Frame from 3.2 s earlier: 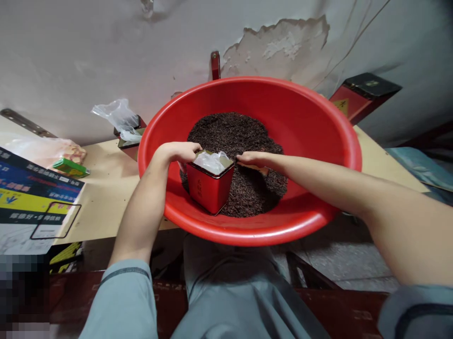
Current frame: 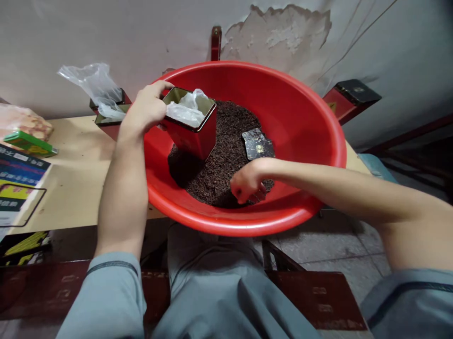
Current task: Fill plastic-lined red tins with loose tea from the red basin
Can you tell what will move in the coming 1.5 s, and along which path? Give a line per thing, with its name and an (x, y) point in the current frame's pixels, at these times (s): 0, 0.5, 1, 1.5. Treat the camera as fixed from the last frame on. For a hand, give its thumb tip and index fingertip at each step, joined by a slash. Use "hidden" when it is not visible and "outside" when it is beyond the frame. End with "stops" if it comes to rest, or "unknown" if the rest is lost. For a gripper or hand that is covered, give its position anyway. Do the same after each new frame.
red square tin with plastic liner: (190, 122) (187, 114) (206, 134) (223, 153)
left hand: (170, 111)/(177, 92) (176, 102)/(171, 81) unknown
right hand: (239, 200)/(247, 202) (228, 210)/(227, 210) unknown

